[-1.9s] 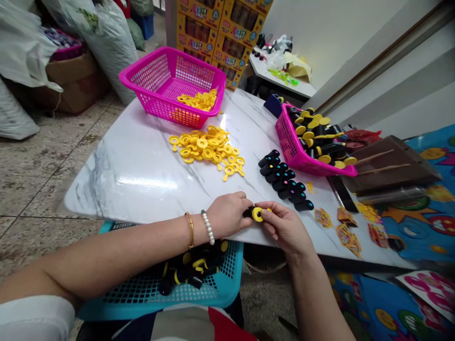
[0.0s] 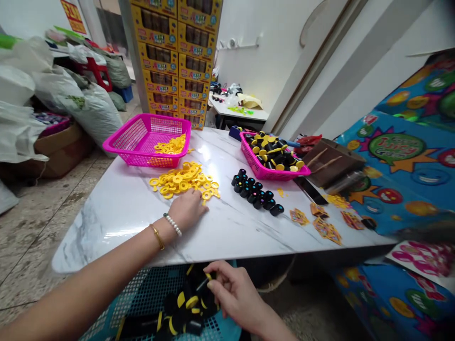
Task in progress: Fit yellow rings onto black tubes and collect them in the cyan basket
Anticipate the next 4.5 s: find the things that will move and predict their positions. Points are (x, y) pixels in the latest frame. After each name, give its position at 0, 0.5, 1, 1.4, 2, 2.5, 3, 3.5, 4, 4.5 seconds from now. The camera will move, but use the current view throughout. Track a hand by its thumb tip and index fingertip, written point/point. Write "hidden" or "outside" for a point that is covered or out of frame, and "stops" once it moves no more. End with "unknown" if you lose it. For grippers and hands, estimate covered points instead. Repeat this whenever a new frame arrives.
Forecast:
yellow ring with tab: hidden hidden (261, 234) (243, 229) (220, 219) (219, 219) (220, 220) (220, 221) (219, 222) (221, 225)
black tube: (238, 188) (238, 188) (234, 185) (218, 219) (215, 222) stops
left hand: (206, 205)/(200, 201) (243, 225)/(239, 222) (237, 188)/(236, 183) (219, 225)/(223, 210) (225, 226)/(220, 225) (227, 230)/(223, 226) (224, 230)/(218, 227) (224, 230)/(220, 226) (224, 231)/(220, 226) (223, 216)/(222, 225)
right hand: (212, 281)/(206, 276) (246, 229)/(239, 228) (261, 233)/(253, 229) (245, 224)/(244, 221) (221, 213)/(226, 216) (221, 213)/(226, 218) (219, 212)/(227, 219) (221, 214)/(225, 219) (217, 219)/(220, 219) (217, 217)/(221, 218)

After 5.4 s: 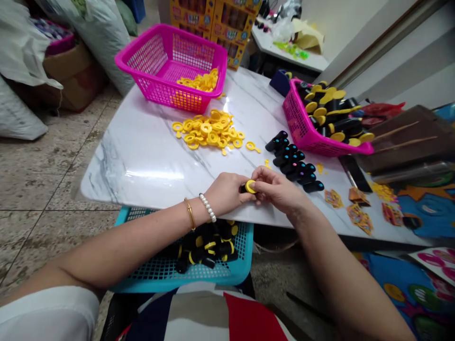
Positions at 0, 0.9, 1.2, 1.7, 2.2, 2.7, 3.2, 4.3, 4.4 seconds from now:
yellow ring with tab: (267, 167) (265, 172) (269, 188) (261, 196) (253, 188) (254, 187) (253, 191) (253, 229) (246, 241)
black tube: (272, 145) (272, 145) (274, 145) (250, 188) (245, 187) (246, 187) (246, 188) (249, 230) hidden
left hand: (255, 199)/(254, 196) (270, 152)/(264, 142) (279, 152)/(276, 143) (254, 197)/(254, 188) (255, 197)/(251, 191) (259, 198)/(251, 190) (263, 196)/(256, 189) (253, 245)/(254, 217) (251, 207)/(248, 185)
right hand: (250, 187)/(254, 184) (270, 172)/(268, 173) (273, 189)/(272, 189) (266, 190)/(262, 190) (256, 178)/(256, 185) (255, 178)/(257, 184) (263, 178)/(256, 187) (254, 233)/(254, 224) (246, 246)/(247, 240)

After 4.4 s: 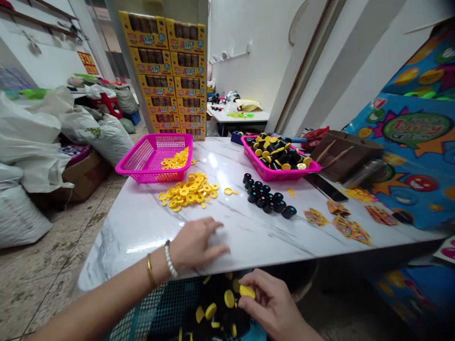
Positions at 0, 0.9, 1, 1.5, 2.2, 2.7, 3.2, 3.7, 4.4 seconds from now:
yellow ring with tab: (247, 292) (243, 312) stops
yellow ring with tab: hidden hidden (210, 206) (250, 237) (250, 239) (227, 229) (229, 227) (228, 229) (229, 232)
black tube: (247, 178) (247, 178) (247, 178) (247, 178) (227, 211) (223, 231) (225, 229) (227, 231) (226, 235)
left hand: (229, 249)/(225, 227) (214, 207)/(212, 204) (220, 208)/(216, 205) (240, 195)/(238, 186) (228, 216)/(229, 207) (233, 239)/(230, 232) (235, 237)/(228, 234) (233, 236)/(228, 232) (230, 221)/(229, 232)
right hand: (239, 296)/(241, 288) (251, 242)/(245, 241) (248, 233)/(243, 231) (251, 239)/(251, 239) (250, 234)/(253, 237) (228, 225)/(238, 227) stops

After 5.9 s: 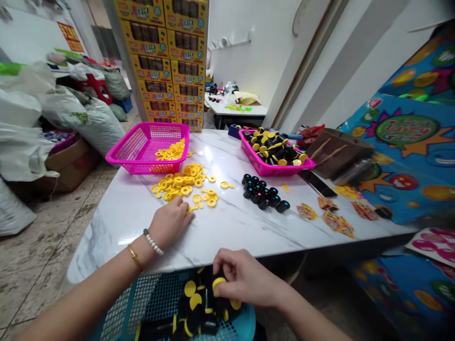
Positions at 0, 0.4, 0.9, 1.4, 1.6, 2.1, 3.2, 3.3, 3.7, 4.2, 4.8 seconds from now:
yellow ring with tab: (189, 208) (250, 223) (255, 225) (228, 221) (227, 220) (227, 223) (220, 274) hidden hidden hidden hidden
black tube: (247, 193) (247, 193) (237, 205) (222, 224) (221, 222) (222, 224) (218, 284) hidden hidden hidden hidden
yellow ring with tab: (197, 199) (197, 199) (197, 199) (197, 199) (197, 199) (197, 199) hidden hidden (239, 226) (264, 218) (228, 228)
black tube: hidden hidden hidden hidden hidden hidden hidden hidden hidden (253, 196) (210, 220)
left hand: (190, 211)/(185, 212) (260, 230)/(252, 206) (239, 211)/(237, 204) (232, 230)/(230, 226) (232, 230)/(231, 229) (234, 229)/(231, 221) (207, 209)/(204, 196) (202, 205)/(200, 196) (258, 233)/(244, 210) (257, 201)/(255, 193) (210, 227)/(210, 220)
right hand: (217, 295)/(216, 278) (251, 216)/(251, 217) (257, 222)/(258, 218) (227, 214)/(232, 219) (226, 213)/(233, 218) (232, 217)/(233, 222) (217, 285)/(220, 272) (217, 281)/(220, 264) (252, 232)/(245, 224) (267, 213)/(268, 215) (234, 221)/(233, 222)

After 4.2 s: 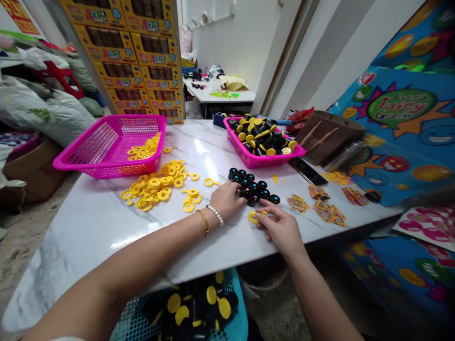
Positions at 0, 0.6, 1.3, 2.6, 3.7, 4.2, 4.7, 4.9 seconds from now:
yellow ring with tab: (254, 217) (214, 233) (193, 244) (193, 241) (202, 256) (200, 316) hidden hidden
black tube: (242, 194) (191, 228) (181, 251) (180, 251) (185, 263) (187, 335) hidden hidden
black tube: (274, 200) (274, 200) (274, 200) (274, 200) (274, 200) (274, 200) (272, 200) (267, 209)
left hand: (245, 199)/(243, 190) (191, 236)/(191, 228) (186, 257)/(186, 254) (187, 258)/(192, 249) (197, 273)/(187, 265) (179, 318)/(186, 279) (211, 225)/(208, 224) (218, 234)/(211, 214)
right hand: (256, 214)/(257, 215) (217, 228)/(218, 228) (185, 238)/(195, 241) (180, 247)/(193, 243) (185, 258)/(193, 259) outside/(187, 315) (271, 204)/(276, 197) (261, 211)/(266, 208)

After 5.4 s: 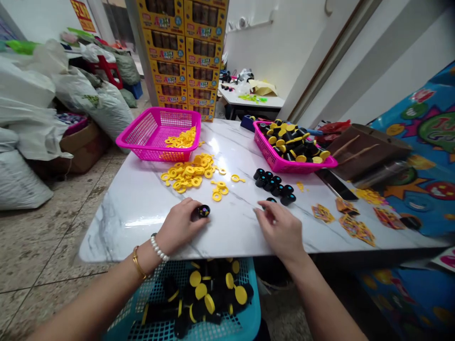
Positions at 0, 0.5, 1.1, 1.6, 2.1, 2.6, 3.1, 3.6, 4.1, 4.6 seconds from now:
black tube: (202, 211) (204, 217) (208, 222) (203, 224) (204, 226) (204, 230) (205, 233) (207, 262) hidden hidden
yellow ring with tab: (217, 197) (219, 197) (224, 207) (206, 224) (209, 223) (210, 222) (212, 230) (214, 261) hidden hidden
black tube: (271, 201) (271, 201) (271, 201) (271, 201) (271, 201) (271, 201) (271, 201) (271, 201) (271, 201) (230, 206)
yellow ring with tab: hidden hidden hidden hidden hidden hidden (230, 204) (230, 204) (230, 204) (215, 196)
left hand: (208, 219)/(205, 214) (208, 225)/(204, 218) (211, 232)/(207, 220) (211, 230)/(207, 224) (213, 232)/(207, 226) (209, 217)/(210, 226) (214, 239)/(214, 233) (218, 265)/(214, 252) (234, 216)/(229, 199) (214, 202)/(209, 201)
right hand: (258, 209)/(258, 203) (223, 194)/(221, 189) (220, 207)/(225, 203) (207, 216)/(211, 214) (207, 213)/(214, 214) (207, 214)/(215, 215) (211, 212)/(217, 221) (215, 250)/(215, 253) (272, 209)/(282, 203) (235, 216)/(234, 201)

